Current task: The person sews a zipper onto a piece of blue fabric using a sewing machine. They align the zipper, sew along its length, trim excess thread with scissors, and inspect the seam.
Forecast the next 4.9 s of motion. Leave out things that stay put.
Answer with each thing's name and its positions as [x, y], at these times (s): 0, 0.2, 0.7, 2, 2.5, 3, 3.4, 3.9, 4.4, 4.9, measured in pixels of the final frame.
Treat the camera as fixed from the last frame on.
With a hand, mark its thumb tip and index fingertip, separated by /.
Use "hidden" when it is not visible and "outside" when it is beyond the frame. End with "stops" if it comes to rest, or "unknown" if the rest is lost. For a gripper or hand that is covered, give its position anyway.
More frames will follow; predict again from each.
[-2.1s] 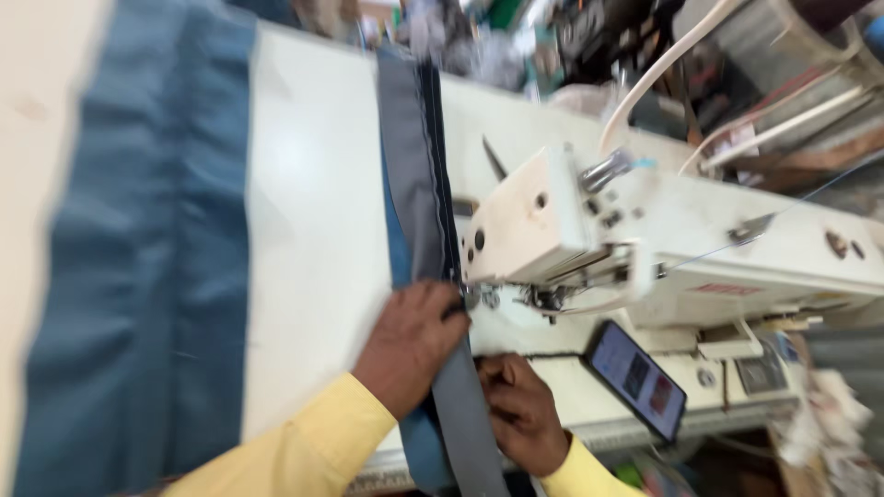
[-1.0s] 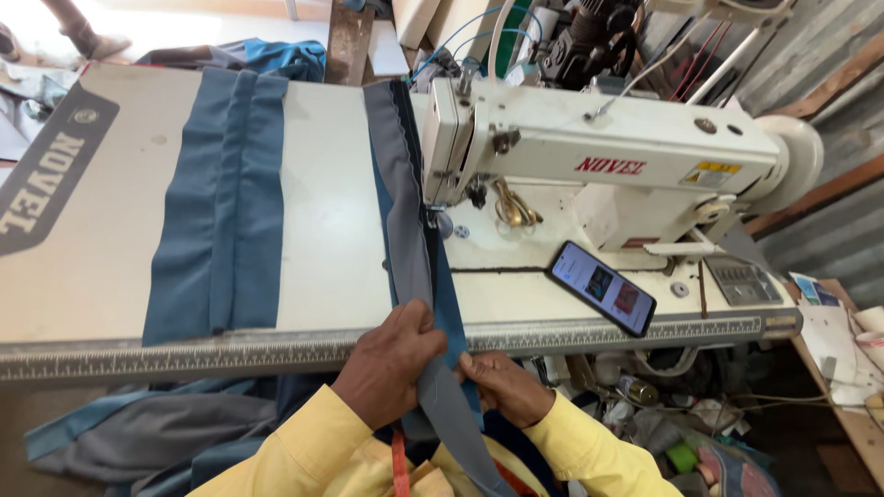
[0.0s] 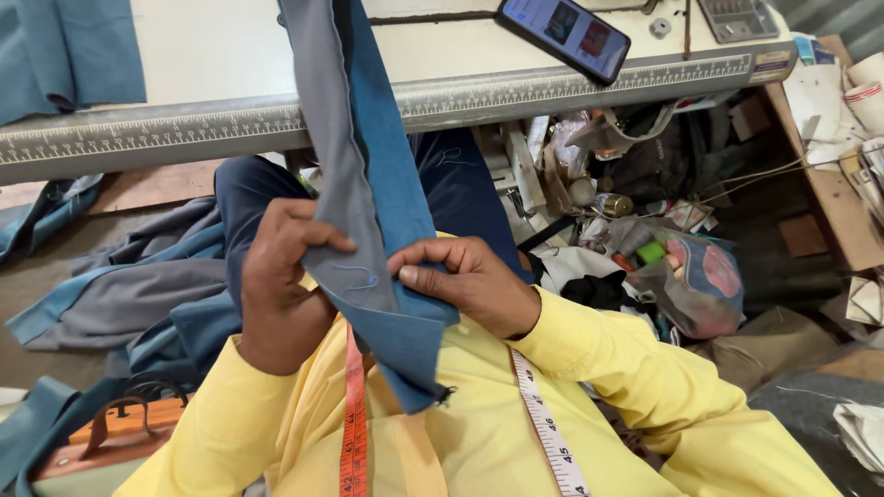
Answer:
grey and blue fabric strip with black zipper: [355, 159] [341, 165] [342, 173] [344, 197] [384, 216] [393, 215] stops
left hand: [363, 276]/[345, 247] [330, 259]/[307, 248] [347, 269]/[318, 262] [344, 384]/[378, 333] [410, 412]/[440, 369] [431, 442]/[458, 403] [431, 452]/[451, 408] [450, 436]/[451, 411] [442, 455]/[451, 413] [434, 450]/[437, 408]
right hand: [408, 275]/[389, 277] [402, 276]/[382, 282] [385, 280]/[375, 290] [407, 317]/[392, 321] [477, 354]/[451, 316] [472, 401]/[459, 396] [481, 388]/[460, 404] [470, 378]/[468, 406] [467, 389]/[452, 398] [470, 393]/[428, 344]

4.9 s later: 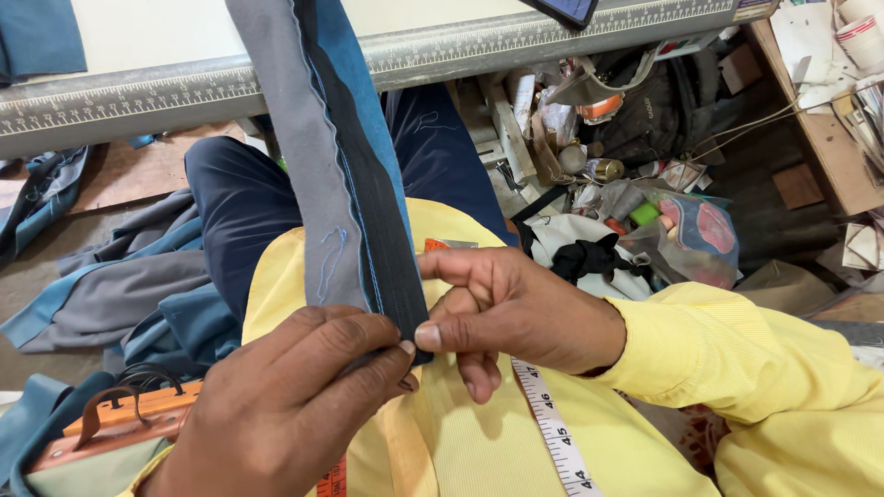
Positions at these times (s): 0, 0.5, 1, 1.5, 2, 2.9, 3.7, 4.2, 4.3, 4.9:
grey and blue fabric strip with black zipper: [331, 159] [328, 156] [319, 133] [298, 50] [304, 53] [324, 153] [317, 91] [299, 85] [300, 84] [294, 66]
left hand: [392, 394]/[390, 349] [386, 383]/[389, 355] [391, 375]/[383, 346] [398, 364]/[395, 346] [313, 99]/[303, 81] [306, 66]/[293, 60] [373, 173]/[360, 149] [398, 341]/[370, 306] [390, 330]/[363, 300] [399, 356]/[372, 324]
right hand: [431, 337]/[392, 296] [432, 315]/[393, 256] [421, 340]/[409, 312] [421, 341]/[406, 321] [396, 357]/[372, 335] [393, 359]/[371, 347] [412, 341]/[396, 332] [419, 311]/[400, 299] [414, 307]/[395, 295] [420, 326]/[405, 318]

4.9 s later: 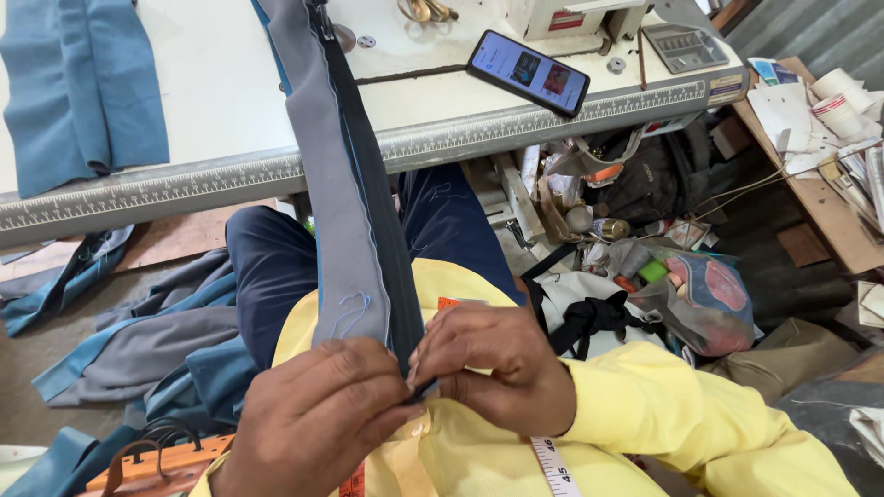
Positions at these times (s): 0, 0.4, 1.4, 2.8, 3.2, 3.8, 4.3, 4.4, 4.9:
left hand: [420, 413]/[398, 383] [411, 425]/[398, 398] [403, 401]/[384, 374] [396, 427]/[396, 397] [387, 432]/[396, 396] [402, 440]/[420, 397] [406, 438]/[426, 399] [403, 441]/[425, 399] [402, 449]/[422, 407]
right hand: [439, 385]/[425, 378] [433, 399]/[424, 393] [418, 384]/[412, 370] [423, 372]/[427, 295] [399, 236]/[386, 235] [396, 206]/[386, 182] [392, 198]/[381, 197] [393, 186]/[384, 199] [382, 195]/[385, 197]

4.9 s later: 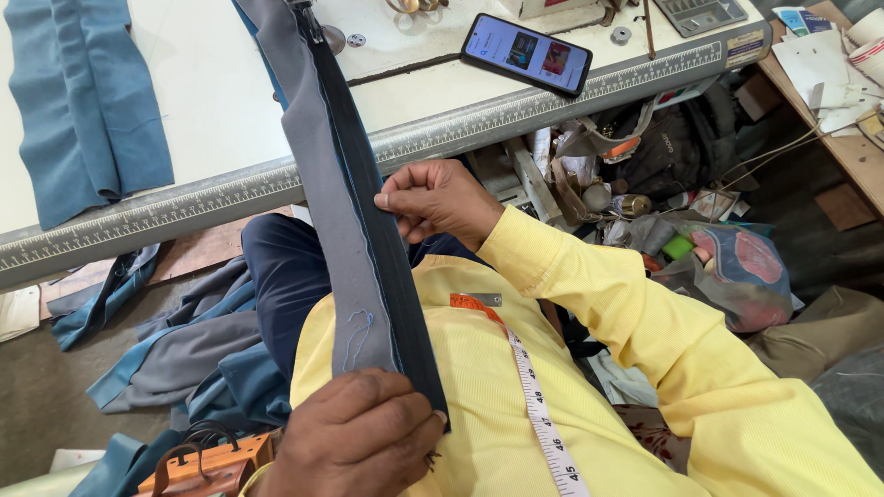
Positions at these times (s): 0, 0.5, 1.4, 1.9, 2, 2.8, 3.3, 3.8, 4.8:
grey and blue fabric strip with black zipper: [341, 186] [342, 185] [334, 176] [308, 73] [306, 50] [305, 44] [313, 59] [311, 50] [303, 37]
left hand: [417, 462]/[433, 420] [420, 462]/[436, 424] [399, 452]/[411, 415] [358, 283]/[375, 252] [359, 230]/[376, 198] [310, 34]/[312, 18] [319, 39]/[317, 15] [318, 36]/[313, 13] [313, 30]/[309, 7]
right hand: [383, 200]/[388, 202] [383, 199]/[388, 200] [392, 218]/[376, 202] [373, 176]/[367, 166] [376, 171]/[371, 156] [374, 187]/[354, 169] [381, 181]/[367, 173] [368, 177]/[360, 168] [365, 172]/[357, 162]

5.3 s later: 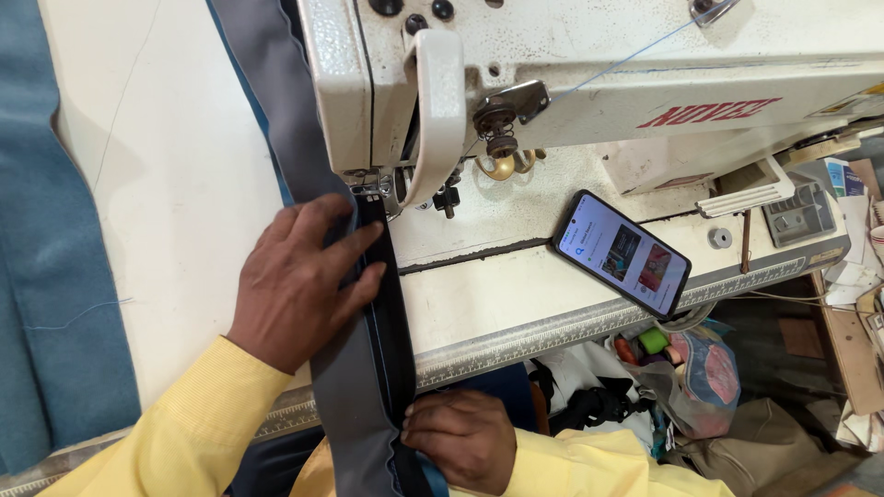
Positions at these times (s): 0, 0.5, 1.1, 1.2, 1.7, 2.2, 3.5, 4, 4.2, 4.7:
grey and blue fabric strip with black zipper: [356, 262] [350, 269] [343, 255] [341, 253] [336, 245] [352, 273] [340, 249] [349, 285] [356, 313] [351, 324]
left hand: [375, 271]/[372, 226] [369, 232]/[339, 180] [358, 227]/[340, 116] [354, 217]/[336, 108] [339, 169]/[306, 75] [352, 280]/[363, 239] [329, 192]/[336, 178] [441, 477]/[413, 405] [431, 490]/[407, 428] [384, 489]/[390, 469]
right hand: [413, 447]/[409, 440] [417, 427]/[411, 423] [418, 369]/[405, 363] [422, 359]/[404, 353] [412, 318]/[391, 312] [412, 323]/[394, 318] [400, 247]/[379, 245] [396, 261]/[382, 257] [407, 276]/[386, 265] [461, 433]/[459, 401]

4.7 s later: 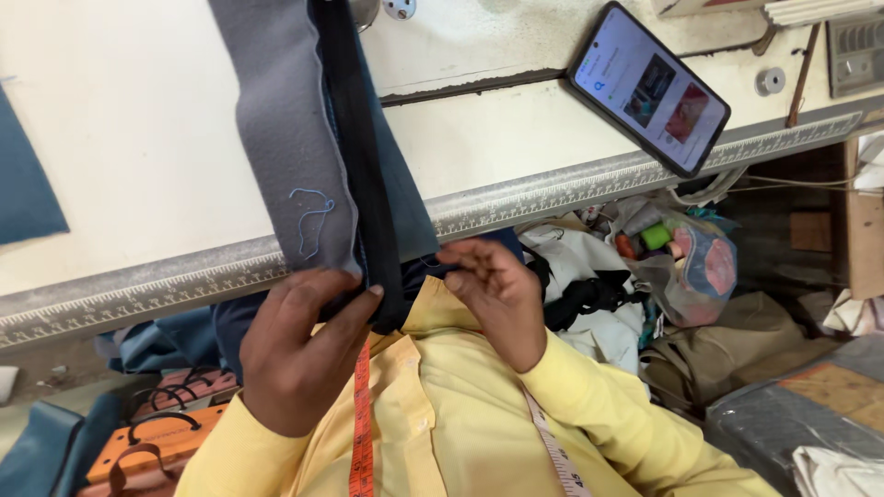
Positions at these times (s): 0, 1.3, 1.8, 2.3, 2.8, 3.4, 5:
grey and blue fabric strip with black zipper: [320, 145] [334, 172] [333, 171] [333, 175] [336, 174] [337, 168] [325, 111]
left hand: [366, 313]/[368, 288] [396, 331]/[409, 303] [395, 336]/[413, 301] [401, 332]/[417, 300] [407, 330]/[420, 298] [399, 320]/[415, 296] [216, 252]/[198, 240]
right hand: [451, 278]/[449, 246] [433, 309]/[411, 312] [431, 310]/[416, 313] [433, 311]/[419, 317] [440, 301]/[429, 316] [432, 294]/[420, 311] [422, 290]/[420, 282]

